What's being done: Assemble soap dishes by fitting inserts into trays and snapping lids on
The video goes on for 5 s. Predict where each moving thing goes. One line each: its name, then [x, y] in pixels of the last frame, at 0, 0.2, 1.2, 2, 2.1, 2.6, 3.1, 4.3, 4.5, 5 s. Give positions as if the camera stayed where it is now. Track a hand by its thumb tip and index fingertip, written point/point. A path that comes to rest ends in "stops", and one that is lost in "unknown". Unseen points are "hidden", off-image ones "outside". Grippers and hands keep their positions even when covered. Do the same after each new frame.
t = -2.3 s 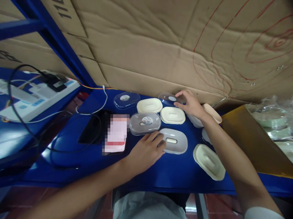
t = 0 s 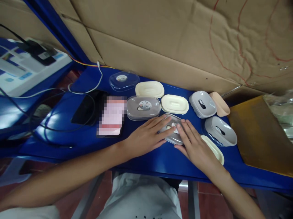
gray slotted insert: [173, 130] [173, 130] [171, 137] [177, 118] stops
clear lid with sticker: [173, 128] [173, 128] [172, 136] [178, 116] stops
cream oval tray: [175, 104] [175, 104] [174, 104] [176, 148] [173, 148] [157, 144] hidden hidden hidden hidden
gray slotted insert: [221, 131] [221, 131] [221, 131] [221, 131] [237, 137] [188, 160] [173, 149] [171, 146] [172, 147] [167, 149]
clear lid with sticker: hidden hidden hidden hidden hidden [219, 135] [219, 135] [214, 134] [194, 149] [168, 146]
left hand: [164, 137]/[175, 128] [164, 138]/[176, 127] [165, 149]/[169, 138] [167, 163]/[171, 154] [161, 158]/[166, 153] [154, 157]/[160, 145] [157, 158]/[160, 145] [157, 158]/[162, 138] stops
right hand: [175, 145]/[177, 125] [174, 145]/[177, 125] [177, 112]/[174, 108] [194, 155]/[189, 146] [210, 144]/[209, 133] [182, 164]/[173, 156] [184, 158]/[178, 147] [214, 147]/[219, 132] [196, 163]/[199, 143] [173, 162]/[172, 142]

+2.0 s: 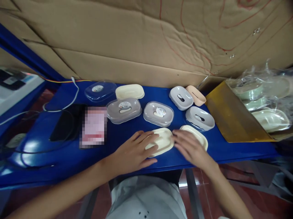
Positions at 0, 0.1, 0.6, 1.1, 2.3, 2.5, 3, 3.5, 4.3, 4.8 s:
cream oval tray: [159, 142] [157, 143] [141, 143] hidden hidden hidden hidden hidden hidden hidden
gray slotted insert: [200, 119] [200, 118] [160, 143] [153, 141] [155, 141] [155, 141] [153, 144] [156, 146] [165, 114] [159, 108]
clear lid with sticker: hidden hidden [194, 121] [194, 121] [194, 122] [176, 139] [152, 142] [155, 144] [165, 112] [160, 106]
gray slotted insert: [181, 98] [181, 98] [181, 98] [181, 98] [181, 98] [181, 98] [181, 98] [181, 98] [185, 97] [166, 137]
left hand: [154, 158]/[157, 149] [149, 156]/[153, 150] [142, 156]/[144, 143] [144, 156]/[145, 143] [145, 156]/[145, 136] [144, 156]/[143, 135] [145, 157]/[144, 136] [149, 158]/[146, 141] [160, 121]/[159, 109] [158, 148]/[163, 137]
right hand: [178, 145]/[171, 137] [191, 132]/[188, 122] [167, 155]/[156, 150] [169, 149]/[160, 141] [195, 133]/[196, 119] [181, 151]/[179, 133] [160, 156]/[154, 137] [178, 148]/[177, 130] [190, 108]/[188, 103] [181, 153]/[173, 146]

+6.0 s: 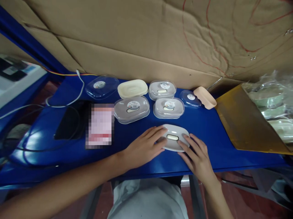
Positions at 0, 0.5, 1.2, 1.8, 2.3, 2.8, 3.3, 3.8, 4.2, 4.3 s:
gray slotted insert: [173, 137] [168, 134] [162, 138] hidden hidden [167, 133] [168, 132] stops
clear lid with sticker: [191, 99] [191, 99] [191, 99] [191, 99] [191, 99] [191, 99] [191, 99] [190, 95] [190, 112] [175, 125]
peach slotted insert: [205, 97] [205, 99] [171, 128] [167, 130] [168, 130] [183, 126] [202, 119] stops
left hand: [162, 148]/[167, 142] [158, 143]/[160, 138] [155, 139]/[162, 127] [154, 142]/[158, 131] [156, 141]/[162, 128] [156, 143]/[162, 120] [157, 142]/[161, 134] [157, 142]/[159, 134] [156, 142]/[161, 121] [157, 142]/[160, 116]
right hand: [182, 153]/[179, 143] [203, 105]/[205, 100] [178, 141]/[174, 137] [174, 143]/[169, 139] [175, 144]/[171, 138] [193, 135]/[190, 129] [205, 124]/[204, 123] [189, 102]/[188, 90] [196, 125]/[195, 104] [181, 140]/[178, 119]

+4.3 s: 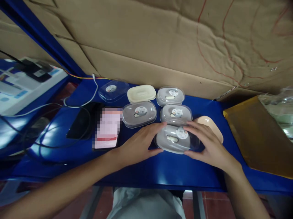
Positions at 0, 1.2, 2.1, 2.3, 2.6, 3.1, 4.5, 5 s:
gray slotted insert: [173, 140] [171, 140] [168, 138] [168, 138] [170, 140] [198, 132] [211, 127] [211, 127]
clear lid with sticker: [182, 135] [171, 139] [169, 137] [169, 137] [171, 139] [200, 131] [211, 125] [211, 125]
cream oval tray: [141, 94] [141, 94] [141, 94] [141, 94] [141, 94] [141, 94] [156, 157] hidden
peach slotted insert: [210, 130] [210, 130] [210, 130] [210, 130] [210, 130] [241, 133] [187, 142] [169, 153]
left hand: [161, 150]/[166, 125] [161, 150]/[169, 132] [157, 148]/[169, 132] [160, 150]/[169, 132] [163, 151]/[170, 135] [197, 145]/[198, 130] [145, 171]/[156, 148] [163, 170]/[168, 139]
right hand: [186, 151]/[185, 129] [171, 154]/[171, 132] [173, 155]/[170, 133] [176, 155]/[172, 133] [193, 146]/[187, 128] [234, 144]/[242, 123] [189, 155]/[184, 135] [171, 166]/[163, 152]

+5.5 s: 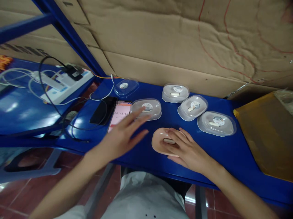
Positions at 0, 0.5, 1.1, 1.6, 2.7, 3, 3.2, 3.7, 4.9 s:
peach slotted insert: [168, 142] [172, 137] [173, 138] [174, 137] [173, 138] [174, 137] [174, 138] [173, 136] [222, 135]
clear lid with sticker: [126, 87] [126, 87] [173, 128] [174, 135] [173, 136] [174, 135] [174, 135] [173, 134] [222, 133]
gray soap dish with clear lid: [146, 109] [146, 109] [146, 109] [146, 109] [146, 109] [146, 109] [146, 109] [146, 109] [143, 92]
left hand: [145, 130]/[152, 115] [136, 94]/[129, 81] [163, 142]/[177, 119] [166, 147]/[179, 130] [169, 148]/[180, 127] [169, 147]/[180, 126] [169, 147]/[179, 125] [168, 149]/[176, 127] [168, 100]/[175, 88]
right hand: [170, 154]/[161, 144] [172, 152]/[166, 139] [188, 142]/[194, 122] [179, 153]/[179, 133] [176, 151]/[179, 127] [175, 151]/[180, 127] [174, 152]/[180, 127] [174, 150]/[177, 125] [185, 135]/[180, 118]

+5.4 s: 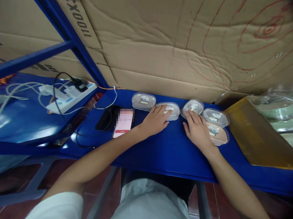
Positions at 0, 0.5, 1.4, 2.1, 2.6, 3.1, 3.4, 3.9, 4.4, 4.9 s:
cream oval tray: hidden hidden hidden [163, 128] [165, 136] [162, 128] [156, 128] stops
gray slotted insert: [167, 112] [166, 117] [167, 125] [165, 116] [171, 111] stops
clear lid with sticker: [167, 110] [167, 115] [168, 120] [171, 104] stops
peach slotted insert: [216, 133] [216, 133] [216, 133] [216, 133] [206, 133] [192, 142] [188, 142] [186, 134] [211, 131] [209, 129]
clear lid with sticker: [215, 131] [215, 131] [215, 131] [215, 131] [205, 131] [195, 132] [194, 123] stops
left hand: [168, 121]/[172, 111] [135, 128]/[133, 112] [160, 138]/[166, 116] [163, 131]/[164, 121] [161, 151]/[157, 151] [166, 153]/[173, 152] [175, 154]/[184, 149] [175, 149]/[182, 143] [146, 103]/[151, 93] [151, 101]/[152, 92]
right hand: [185, 122]/[184, 111] [176, 129]/[171, 118] [173, 129]/[172, 118] [172, 132]/[171, 125] [192, 132]/[188, 122] [192, 135]/[189, 125] [190, 134]/[187, 132] [189, 143]/[181, 136] [208, 135]/[206, 128] [202, 129]/[202, 128]

